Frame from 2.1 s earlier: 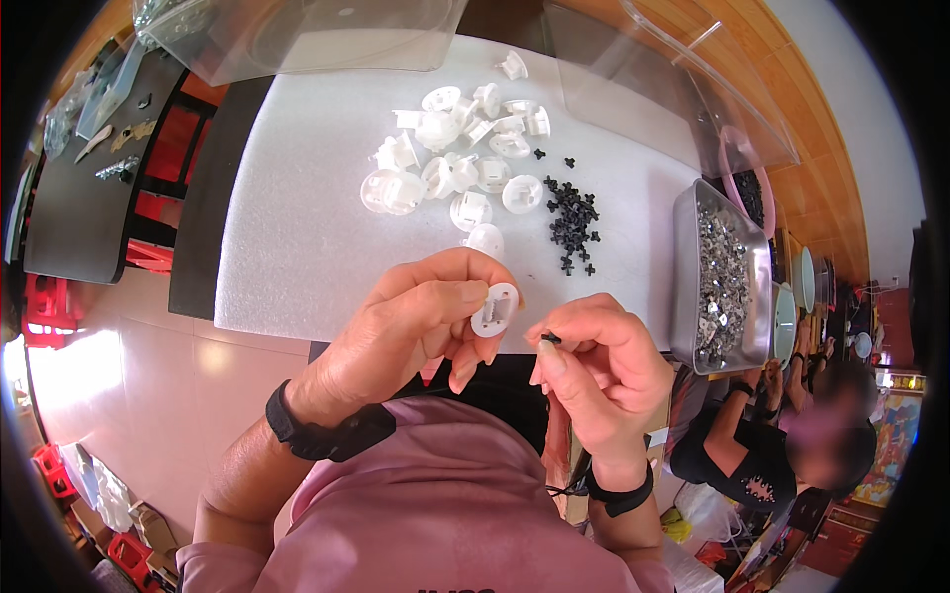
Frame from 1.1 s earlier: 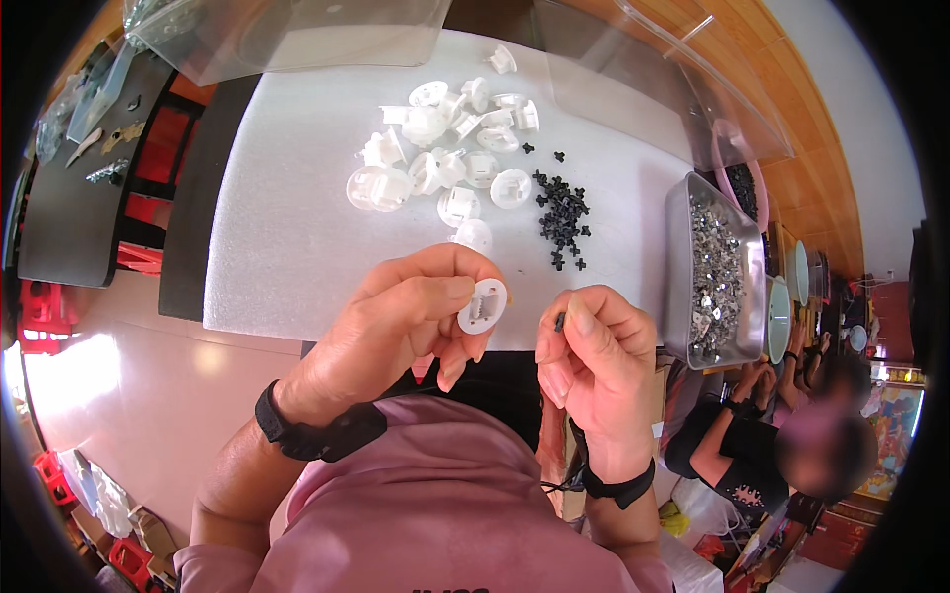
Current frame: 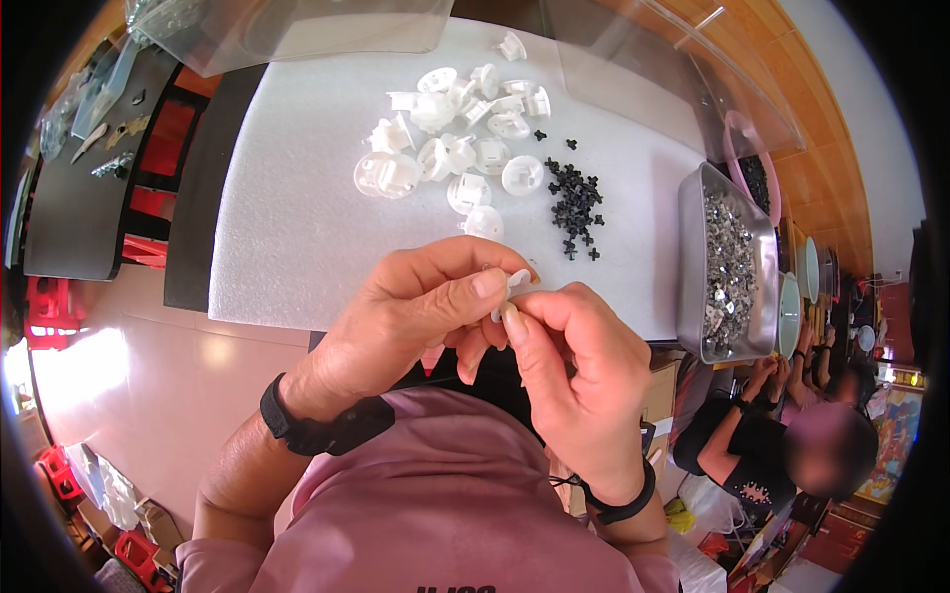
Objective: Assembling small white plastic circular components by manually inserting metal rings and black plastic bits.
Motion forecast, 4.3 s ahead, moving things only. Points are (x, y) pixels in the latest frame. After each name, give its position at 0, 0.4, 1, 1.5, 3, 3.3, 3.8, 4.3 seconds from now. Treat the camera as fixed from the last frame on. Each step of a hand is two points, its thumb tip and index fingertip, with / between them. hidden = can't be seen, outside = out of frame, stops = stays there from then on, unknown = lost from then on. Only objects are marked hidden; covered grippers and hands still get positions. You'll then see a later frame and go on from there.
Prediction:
white round plastic housing: (509, 292) (505, 289) (507, 289) (504, 284) (490, 318) (487, 324) (488, 333) (488, 325)
small black plastic cross bit: hidden hidden hidden (495, 307) (488, 325) (483, 331) (489, 337) (485, 327)
left hand: (492, 270)/(518, 279) (485, 260)/(517, 274) (485, 268)/(516, 277) (481, 270)/(511, 276) (472, 282)/(506, 303) (467, 297)/(505, 300) (473, 306)/(500, 309) (468, 304)/(493, 313)
right hand: (518, 315)/(524, 315) (509, 318)/(514, 309) (513, 303)/(517, 306) (513, 310)/(515, 316) (494, 335)/(509, 322) (485, 341)/(503, 334) (476, 352)/(507, 338) (477, 336)/(514, 303)

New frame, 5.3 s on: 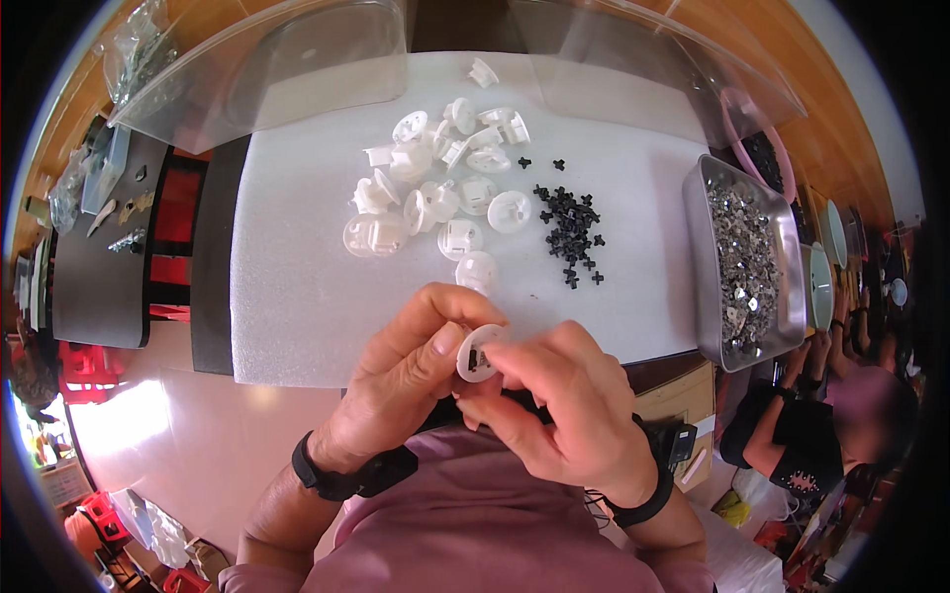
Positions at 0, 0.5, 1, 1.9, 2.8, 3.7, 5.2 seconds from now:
white round plastic housing: (479, 353) (480, 356) (475, 345) (461, 344) (473, 331) (421, 313) outside
small black plastic cross bit: (473, 359) (477, 356) (472, 356) (461, 343) hidden (408, 333) hidden
left hand: (447, 314)/(491, 316) (453, 338)/(502, 342) (443, 325)/(492, 336) (416, 327)/(481, 328) (442, 338)/(482, 319) (355, 335)/(433, 278) (377, 54)/(402, 62)
right hand: (478, 389)/(491, 340) (495, 366)/(498, 354) (476, 368)/(488, 345) (486, 357)/(486, 340) (483, 359)/(490, 340) (576, 357)/(596, 331) (543, 400)/(547, 395)

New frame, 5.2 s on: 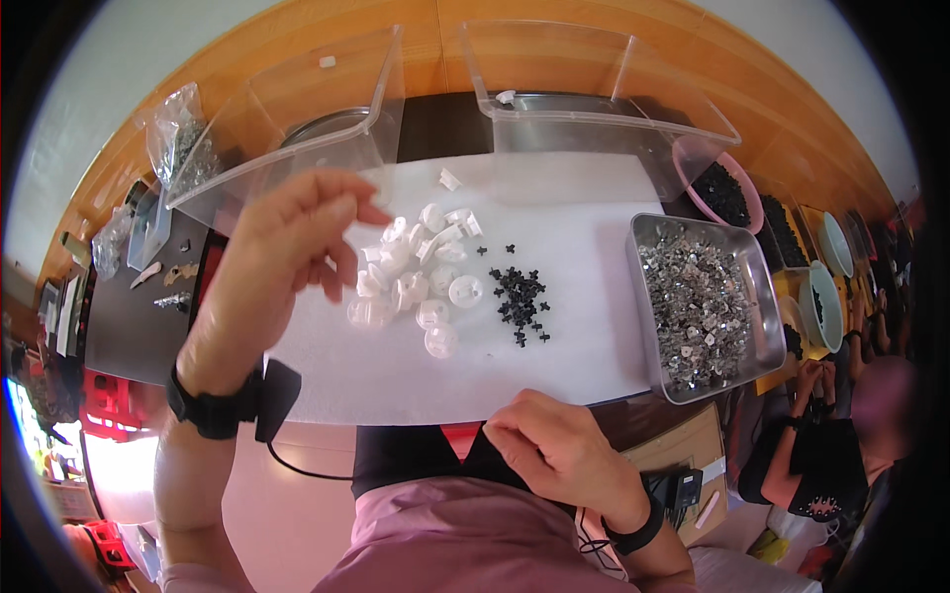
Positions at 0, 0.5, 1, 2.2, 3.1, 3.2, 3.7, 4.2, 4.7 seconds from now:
white round plastic housing: (441, 341) (441, 341) (441, 341) (441, 341) (428, 361) (428, 364) (425, 376) (437, 392) (440, 399)
left hand: (345, 200)/(367, 195) (435, 372)/(433, 330) (422, 364)/(434, 341) (216, 331)/(226, 301) (409, 355)/(440, 344) (405, 349)/(441, 340) (390, 344)/(437, 363) (402, 371)/(452, 384) (418, 391)/(449, 393)
right hand: (499, 434)/(499, 429) (518, 405)/(519, 400) (506, 402)/(509, 398) (469, 332)/(466, 328) (445, 400)/(436, 379) (461, 394)/(453, 366) (462, 402)/(457, 360) (444, 418)/(445, 356) (602, 401)/(601, 383)

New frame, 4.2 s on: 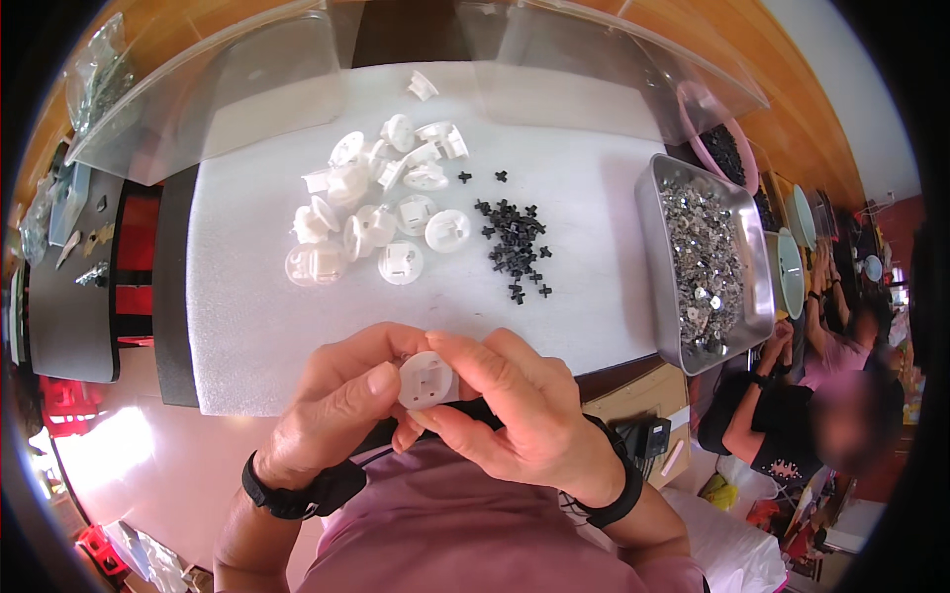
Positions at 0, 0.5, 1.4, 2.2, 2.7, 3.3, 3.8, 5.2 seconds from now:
white round plastic housing: (426, 380) (425, 387) (431, 381) (438, 378) (439, 379) (429, 376) (428, 371) (410, 362)
steel tray of small metal parts: (705, 264) (705, 264) (713, 265) (679, 249) stops
left hand: (380, 362)/(441, 363) (401, 384)/(435, 371) (412, 381)/(442, 366) (418, 376)/(447, 362) (419, 376)/(449, 364) (405, 370)/(445, 368) (396, 367)/(442, 360) (385, 351)/(425, 343)
right hand: (432, 407)/(437, 333) (634, 386)/(640, 368) (652, 341)/(682, 330) (630, 338)/(639, 320) (656, 312)/(673, 292) (590, 313)/(590, 309) (650, 260)/(652, 257) (647, 412)/(646, 400)

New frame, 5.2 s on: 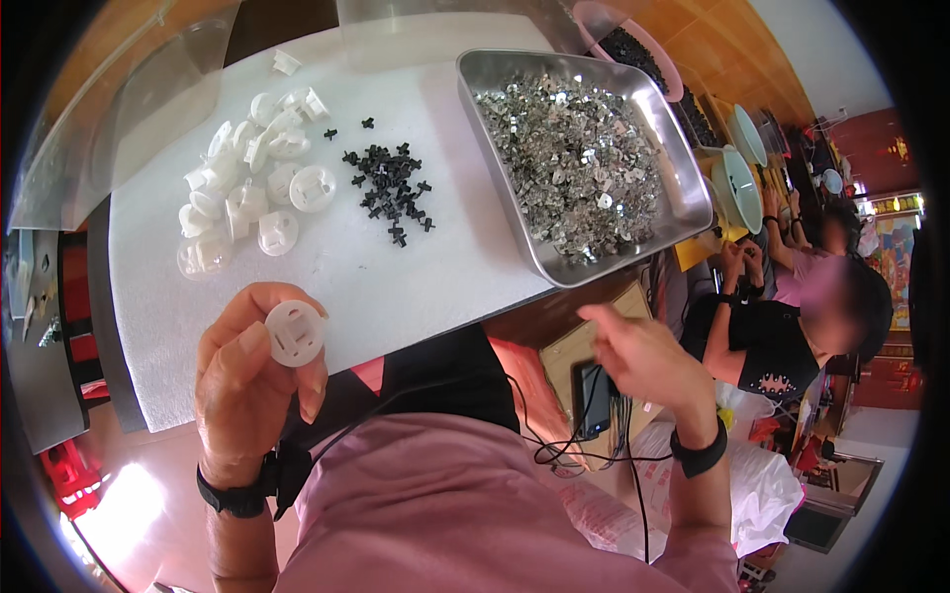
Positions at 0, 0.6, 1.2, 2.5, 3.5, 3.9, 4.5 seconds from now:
small metal clip: hidden hidden hidden (514, 281) (330, 283) (336, 290) (321, 322)
left hand: (251, 321)/(306, 310) (247, 326)/(304, 316) (245, 326)/(304, 315) (258, 323)/(315, 313) (268, 328)/(334, 298) (260, 329)/(331, 294) (272, 319)/(319, 308)
right hand: (597, 345)/(594, 332) (618, 196)/(624, 182) (585, 193)/(601, 189) (525, 257)/(517, 256) (356, 288)/(332, 265) (347, 299)/(331, 275) (332, 330)/(333, 325)

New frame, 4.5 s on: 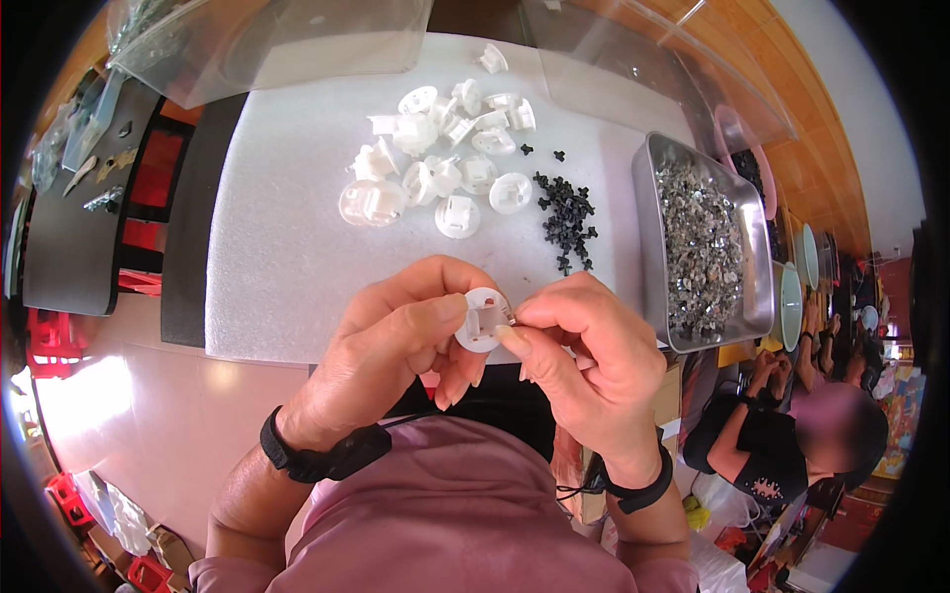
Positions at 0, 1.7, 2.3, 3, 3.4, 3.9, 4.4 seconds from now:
white round plastic housing: (482, 319) (486, 331) (493, 333) stops
small metal clip: (509, 317) (495, 349) (494, 347) (492, 344) (490, 343) (494, 335) hidden
left hand: (453, 296)/(490, 302) (454, 292)/(495, 326) (464, 293)/(501, 325) (466, 294)/(502, 326) (464, 297)/(501, 325) (479, 317)/(499, 327) (486, 335)/(505, 329)
right hand: (515, 327)/(524, 324) (522, 359)/(518, 338) (509, 358)/(522, 349) (515, 355)/(528, 352) (515, 362)/(517, 349) (501, 352)/(515, 352) (499, 349)/(519, 359)

